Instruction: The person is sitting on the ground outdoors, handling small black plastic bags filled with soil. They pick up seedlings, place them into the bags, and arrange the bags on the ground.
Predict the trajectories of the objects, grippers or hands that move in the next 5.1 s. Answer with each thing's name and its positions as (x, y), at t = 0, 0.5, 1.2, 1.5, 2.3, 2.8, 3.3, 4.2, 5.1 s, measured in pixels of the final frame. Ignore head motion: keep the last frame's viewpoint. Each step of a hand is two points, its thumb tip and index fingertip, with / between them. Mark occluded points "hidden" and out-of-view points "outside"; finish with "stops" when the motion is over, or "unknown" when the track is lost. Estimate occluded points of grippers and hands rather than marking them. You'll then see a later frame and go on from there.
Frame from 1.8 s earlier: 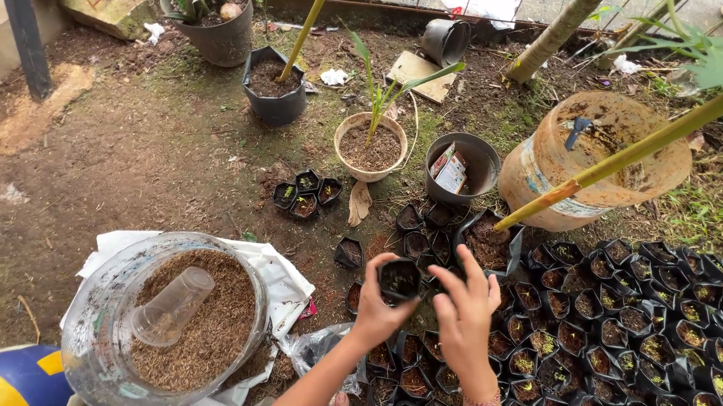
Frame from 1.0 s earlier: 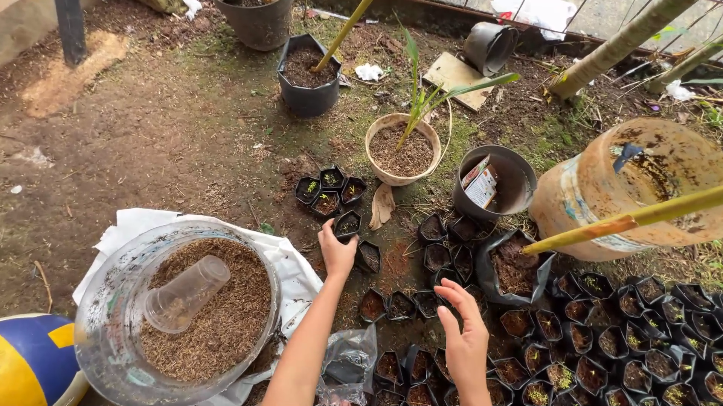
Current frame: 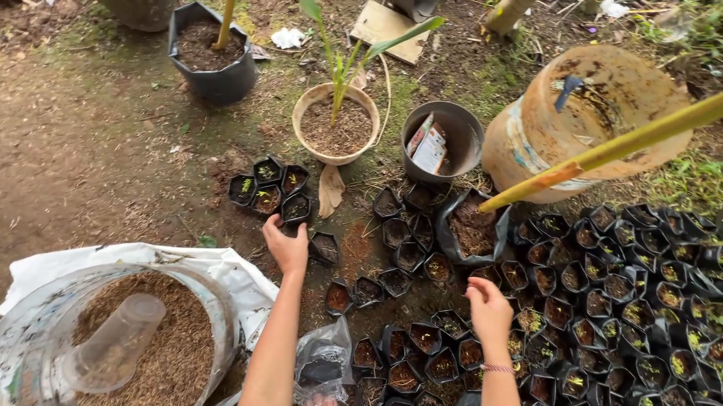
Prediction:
small black bag with a sprout: (437, 267) (438, 269) (416, 283) (383, 291) (298, 225) (229, 126) (219, 143) (240, 153) (250, 153)
left hand: (303, 226)/(278, 216) (346, 258)/(330, 244) (415, 321)/(394, 271) (403, 310)/(373, 272) (319, 228)/(287, 218) (243, 134)/(212, 119) (221, 156)/(210, 134) (229, 167)/(237, 140) (243, 147)/(236, 144)
right hand: (472, 291)/(471, 280) (447, 278)/(449, 273) (436, 293)/(431, 279) (409, 298)/(402, 282) (388, 287)/(382, 288) (374, 245)/(370, 239) (360, 221)/(358, 215) (269, 180)/(263, 168) (346, 232)/(347, 207)

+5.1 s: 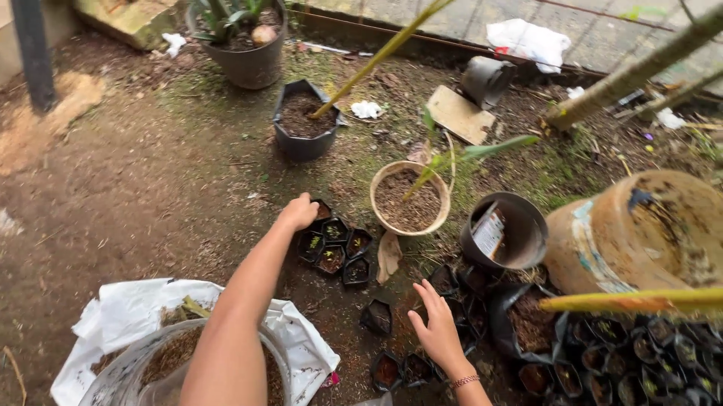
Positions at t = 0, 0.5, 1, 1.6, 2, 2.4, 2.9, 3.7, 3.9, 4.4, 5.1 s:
small black bag of dark soil: (417, 368) (417, 368) (417, 368) (417, 368) (418, 364) (417, 362) (419, 333) (417, 288) stops
small black bag of dark soil: (438, 358) (438, 358) (438, 358) (438, 358) (440, 354) (442, 356) (453, 373) (446, 284) (432, 252) (427, 252) (436, 257)
small black bag partly filled with soil: (376, 317) (376, 317) (376, 317) (376, 317) (376, 317) (376, 317) (376, 317) (376, 317) (376, 317) (372, 320) (417, 326)
left hand: (314, 205)/(306, 199) (357, 213)/(345, 191) (436, 300)/(430, 296) (413, 358)/(412, 352) (415, 355)/(415, 350) (414, 348)/(416, 349) (412, 319)/(412, 318) (401, 282)/(398, 275) (386, 284)/(389, 277) (368, 320)/(360, 309) (407, 342)/(401, 316)
right hand: (412, 314)/(415, 286) (448, 363)/(446, 349) outside (466, 382)/(472, 371) (451, 366)/(457, 355) (458, 374)/(457, 357) (471, 388)/(467, 374) (465, 291)/(464, 282) (448, 261)/(448, 254) (441, 260)/(442, 250) (433, 343)/(433, 324)

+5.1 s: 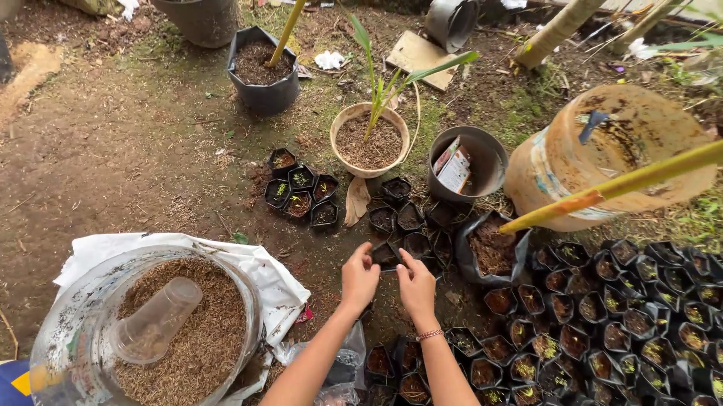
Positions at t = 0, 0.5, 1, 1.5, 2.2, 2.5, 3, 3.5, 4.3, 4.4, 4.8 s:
small black bag partly filled with soil: (385, 256) (402, 268) (409, 260) (410, 262) (405, 257) (412, 265) (413, 268) (412, 265) (420, 268) stops
left hand: (375, 269)/(370, 248) (391, 260)/(384, 258) (398, 261)/(387, 257) (405, 267)/(392, 260) (398, 264)/(386, 259) (407, 272)/(394, 263) (409, 275)/(396, 266) (409, 274)/(394, 263) (410, 276)/(398, 264) stops
right hand: (399, 268)/(400, 252) (421, 276)/(418, 258) (415, 274)/(422, 271) (416, 270)/(422, 270) (446, 287)/(448, 293) (431, 279)/(432, 280) (426, 275)/(428, 280) (427, 284)/(421, 278) (428, 288)/(429, 285) stops

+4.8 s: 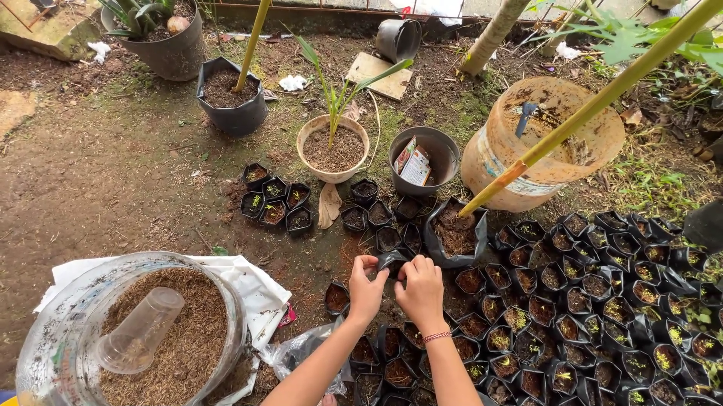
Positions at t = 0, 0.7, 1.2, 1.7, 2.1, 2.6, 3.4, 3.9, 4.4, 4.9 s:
small black bag partly filled with soil: (391, 263) (385, 256) (378, 249) (376, 252) (372, 254) (370, 258) (368, 253) stops
small black bag of reddish soil: (337, 298) (337, 298) (337, 298) (337, 298) (337, 298) (339, 300) (342, 304) (407, 288) (440, 277) (440, 277)
left hand: (386, 271)/(375, 262) (373, 257)/(363, 255) (365, 251)/(367, 249) (366, 257)/(362, 252) (379, 264)/(361, 253) (359, 262)/(357, 258) (336, 296)/(332, 291) (394, 287)/(391, 278) (412, 295)/(413, 288) (412, 293)/(414, 293)
right hand: (401, 284)/(403, 280) (413, 266)/(415, 269) (393, 263)/(390, 248) (386, 262)/(388, 248) (384, 264)/(385, 253) (381, 269)/(383, 253) (351, 309)/(354, 299) (422, 292)/(421, 284) (453, 296)/(454, 285) (471, 289)/(460, 294)

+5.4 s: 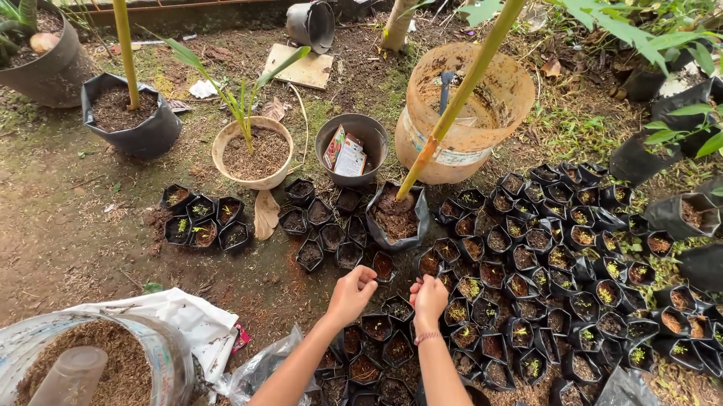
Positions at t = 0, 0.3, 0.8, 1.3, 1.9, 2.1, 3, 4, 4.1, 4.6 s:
small black seedling bag with brown soil: (428, 263) (392, 264) (349, 270) (329, 274) (319, 272) (318, 274) (265, 256) (139, 229) (134, 227) (145, 226)
left hand: (372, 285)/(374, 279) (380, 291)/(371, 248) (361, 292)/(352, 252) (340, 293)/(330, 252) (327, 295)/(316, 252) (329, 296)/(316, 253) (282, 266)/(253, 249) (152, 225)/(123, 233) (149, 224)/(120, 230) (160, 223)/(126, 229)
right hand: (427, 277)/(417, 282) (402, 275)/(394, 282) (368, 271)/(364, 286) (356, 261)/(356, 262) (336, 298)/(311, 285) (342, 297)/(319, 287) (334, 279)/(333, 277) (265, 254)/(261, 242) (261, 251)/(258, 240) (263, 249)/(258, 237)

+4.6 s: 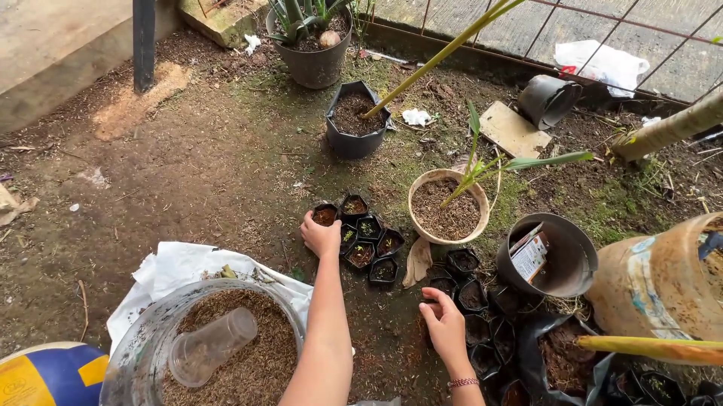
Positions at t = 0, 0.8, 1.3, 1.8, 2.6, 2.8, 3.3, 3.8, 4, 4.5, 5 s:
small black bag with a single pale sprout: outside outside outside outside outside outside outside (631, 383) (647, 379) outside outside
left hand: (338, 221)/(311, 212) (419, 283)/(408, 270) (557, 370)/(544, 361) outside outside outside outside outside/(634, 364) outside/(644, 353) outside outside
right hand: (423, 308)/(423, 292) (463, 346)/(464, 345) outside outside outside outside outside outside outside/(712, 400) outside outside

